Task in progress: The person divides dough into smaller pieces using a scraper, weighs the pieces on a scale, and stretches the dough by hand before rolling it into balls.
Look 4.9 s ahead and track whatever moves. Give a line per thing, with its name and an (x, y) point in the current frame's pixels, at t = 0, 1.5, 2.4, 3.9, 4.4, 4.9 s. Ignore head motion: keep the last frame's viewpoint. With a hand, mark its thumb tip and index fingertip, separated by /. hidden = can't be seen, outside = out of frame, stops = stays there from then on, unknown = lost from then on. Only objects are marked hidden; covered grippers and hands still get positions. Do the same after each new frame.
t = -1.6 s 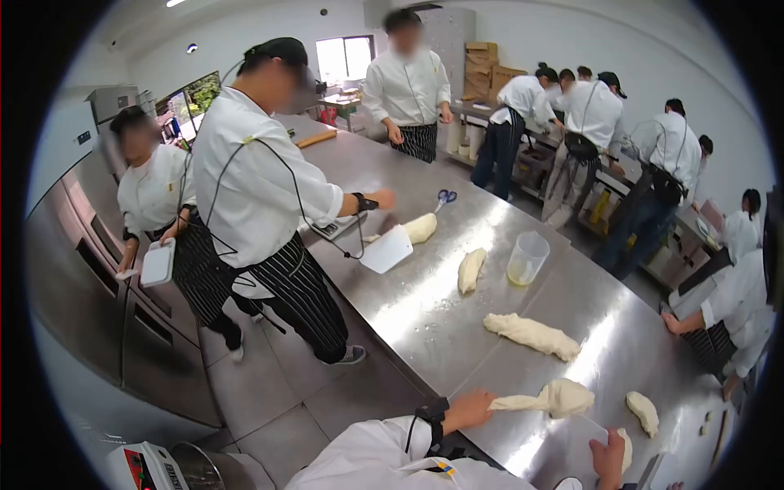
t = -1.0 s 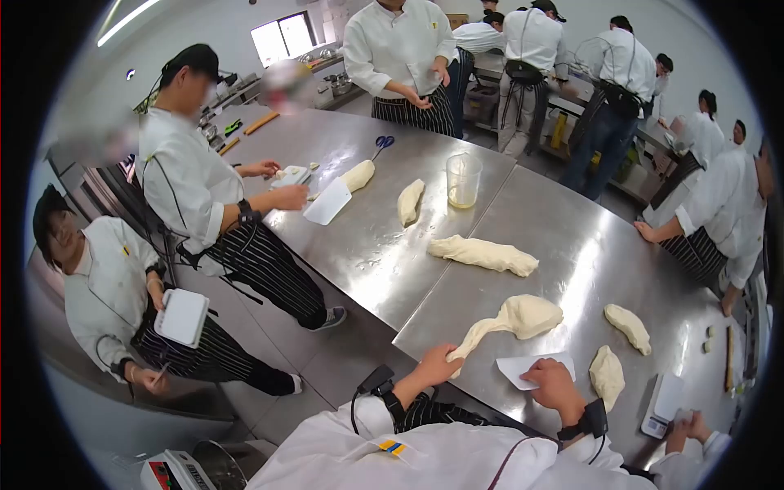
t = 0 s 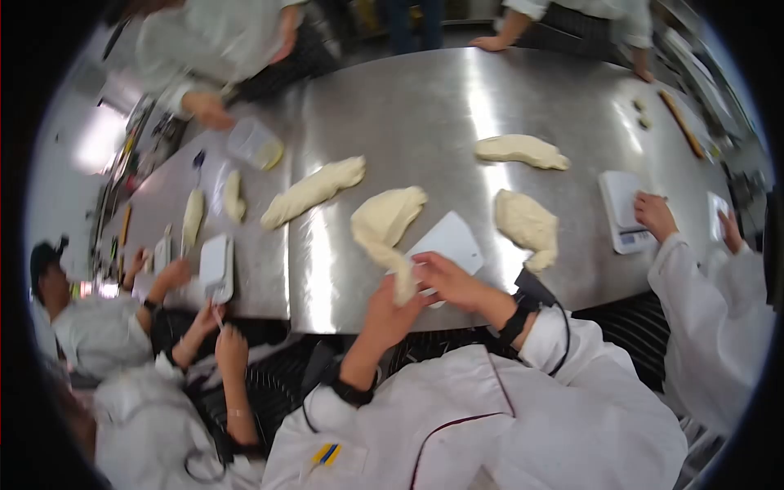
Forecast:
white plastic dough scraper: (448, 249) (448, 249) (448, 249) (415, 262) (427, 262) (461, 270)
large rounded lump of dough: (386, 220) (369, 222) (389, 219) stops
long thick log of dough: (314, 191) (314, 191) (314, 191) (314, 191) (312, 191) (312, 121)
small dough piece: hidden hidden (282, 253) (300, 266) (257, 253) (257, 253)
left hand: (420, 296)/(411, 280) (360, 298)/(328, 272) (368, 293)/(349, 271) (297, 259)/(284, 258) (343, 193)/(325, 169) (301, 124)/(301, 112)
right hand: (413, 267)/(412, 263) (335, 252)/(335, 274) (465, 299)/(421, 258) (423, 268)/(416, 261) (445, 268)/(439, 261) (488, 280)/(485, 274)

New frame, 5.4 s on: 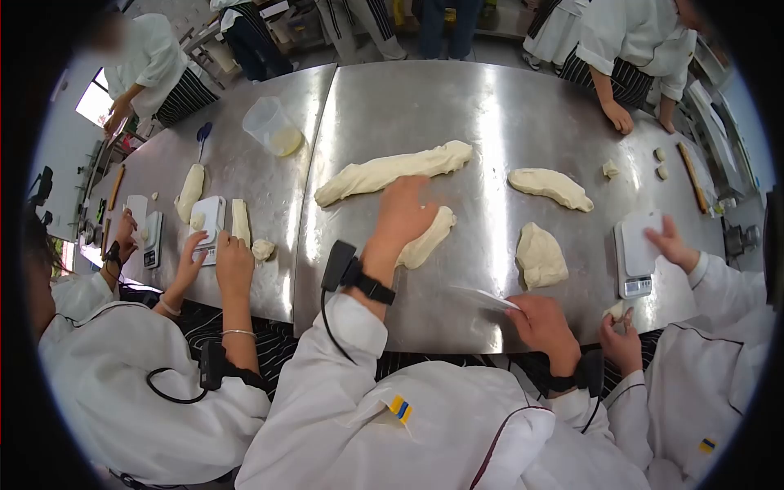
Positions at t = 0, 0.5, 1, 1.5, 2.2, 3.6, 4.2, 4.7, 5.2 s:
white plastic dough scraper: (485, 299) (435, 286) (357, 284) (437, 296) (471, 268) (440, 308) (427, 303) (339, 256) (407, 308)
large rounded lump of dough: (428, 235) (412, 233) (403, 238) (397, 242) (409, 238) (418, 232) stops
small dough piece: hidden hidden (373, 283) (348, 274) (306, 225) stops
small dough piece: hidden hidden hidden hidden hidden (396, 270) (393, 287) (358, 288) (321, 288)
left hand: (430, 205)/(422, 175) (367, 317)/(348, 299) (383, 302)/(358, 279) (323, 261)/(327, 253) (415, 275)/(380, 239) (397, 280)/(388, 261) (390, 332)/(367, 298) (398, 302)/(388, 283) (301, 286)/(305, 277)
right hand: (511, 311)/(509, 304) (469, 291)/(478, 280) (402, 288)/(400, 275) (467, 295)/(479, 282) (488, 275)/(499, 266) (463, 307)/(467, 288) (453, 303)/(460, 286) (369, 280)/(370, 264) (433, 300)/(439, 281)

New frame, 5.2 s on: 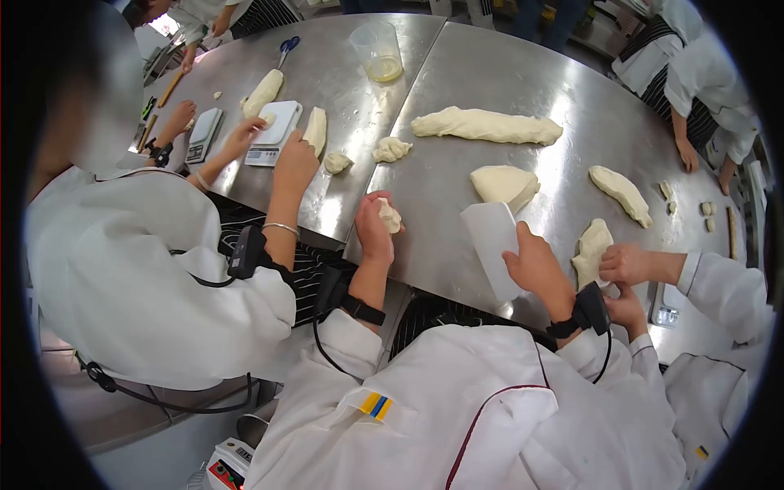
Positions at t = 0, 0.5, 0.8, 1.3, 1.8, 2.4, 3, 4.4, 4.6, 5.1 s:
white plastic dough scraper: (494, 249) (497, 251) (498, 256) (553, 255) (565, 259) (535, 225) (440, 196) (570, 252) (570, 247) (573, 237)
large rounded lump of dough: (505, 186) (505, 186) (505, 186) (505, 186) (505, 186) (483, 201) stops
small dough piece: (388, 216) (381, 180) stops
small dough piece: hidden hidden hidden hidden hidden hidden (453, 229) hidden (393, 198) (393, 198)
left hand: (381, 201)/(387, 193) (437, 233)/(417, 200) (449, 252)/(439, 221) (481, 230)/(477, 202) (476, 204)/(464, 186) (467, 231)/(469, 212) (453, 239)/(453, 224) (441, 230)/(429, 201) (471, 193)/(460, 165) (441, 135)/(433, 133)
right hand: (508, 254)/(519, 237) (511, 260)/(524, 244) (513, 261)/(526, 244) (570, 269)/(580, 252) (577, 275)/(589, 262) (551, 243)/(563, 228) (465, 226)/(467, 207) (577, 268)/(587, 260) (576, 262)/(586, 253) (581, 252)/(593, 237)

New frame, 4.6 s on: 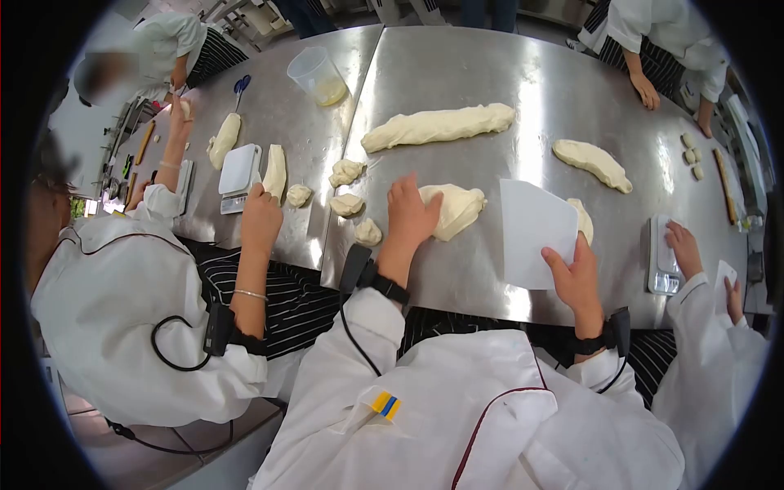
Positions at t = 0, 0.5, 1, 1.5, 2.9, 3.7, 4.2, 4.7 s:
white plastic dough scraper: (538, 234) (537, 224) (409, 145) (400, 150) (491, 189) (551, 193) (443, 185) (415, 173)
large rounded lump of dough: (452, 209) (452, 209) (452, 209) (452, 209) (440, 206) (510, 199) stops
left hand: (429, 198)/(413, 172) (390, 147)/(383, 146) (404, 184)/(388, 177) (399, 179)/(385, 175) (447, 225)/(403, 197) (419, 148)/(389, 122) (423, 241)/(410, 218) (441, 211)/(405, 187)
right hand: (547, 249)/(558, 237) (548, 238)/(560, 219) (439, 146)/(442, 137) (396, 172)/(398, 166) (510, 193)/(521, 175) (564, 201)/(572, 187) (463, 188)/(467, 172) (429, 175)/(429, 158)

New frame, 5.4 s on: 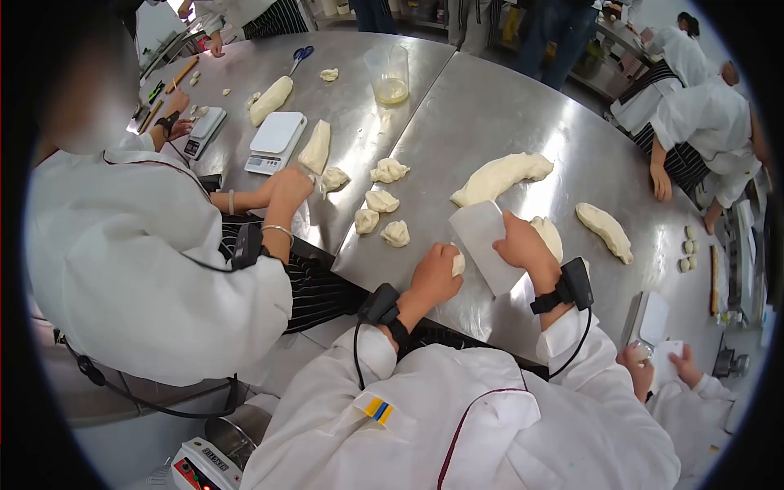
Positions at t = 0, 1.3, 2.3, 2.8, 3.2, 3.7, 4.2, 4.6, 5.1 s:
white plastic dough scraper: (488, 245) (498, 187) (524, 278) (543, 305) (526, 311) (538, 328) (528, 309) (506, 290) (508, 292)
small dough piece: (457, 261) (428, 192) stops
small dough piece: hidden (473, 212) (435, 230) stops
left hand: (456, 277)/(455, 253) (471, 229)/(468, 204) (495, 218)/(492, 181) (495, 229)/(493, 195) (489, 305)/(493, 275) (453, 326)/(462, 303) (434, 331)/(441, 309) (426, 333)/(431, 309) (391, 352)/(393, 341)
right hand: (498, 242)/(504, 225) (518, 200)/(526, 186) (539, 296)/(550, 283) (557, 320)/(564, 309) (543, 328)/(552, 313) (548, 341)/(557, 323) (536, 341)/(540, 325) (494, 335)/(497, 314) (503, 338)/(509, 326)

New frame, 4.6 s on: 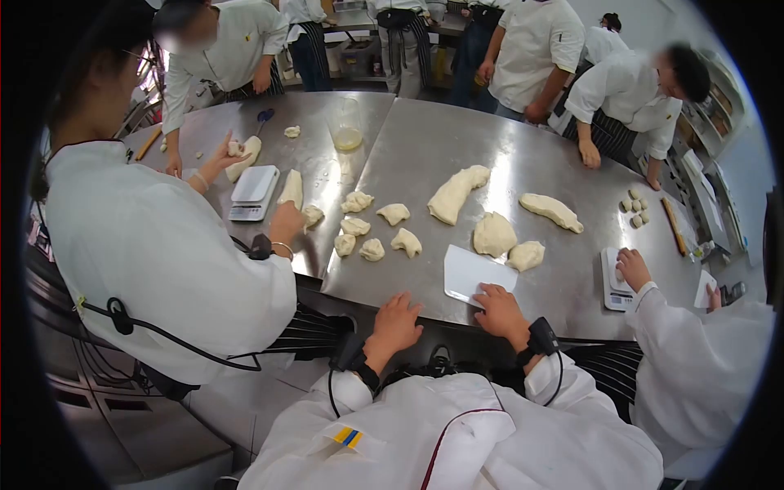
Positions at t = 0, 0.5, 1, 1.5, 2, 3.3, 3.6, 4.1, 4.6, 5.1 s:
large rounded lump of dough: (494, 234) (494, 234) (494, 234) (494, 234) (494, 234) (494, 234) (494, 234) (494, 234) (502, 233) (507, 184)
flat irregular slab of dough: (526, 255) (526, 255) (526, 255) (526, 255) (526, 255) (526, 255) (520, 250) (572, 216) (537, 227) (537, 227)
left hand: (419, 328)/(418, 306) (391, 356)/(390, 346) (360, 408)/(353, 409) (371, 396)/(364, 392) (378, 371)/(371, 369) (445, 273)/(442, 257) (487, 260)/(488, 244) (474, 263)/(474, 251) (506, 251)/(504, 215) (511, 200)/(513, 169)
right hand: (480, 315)/(476, 296) (488, 313)/(490, 301) (488, 302)/(489, 294) (483, 294)/(483, 285) (496, 303)/(496, 293) (529, 275)/(537, 255) (514, 261)/(523, 239) (570, 217)/(578, 205) (537, 260)/(548, 245) (542, 274)/(547, 263)

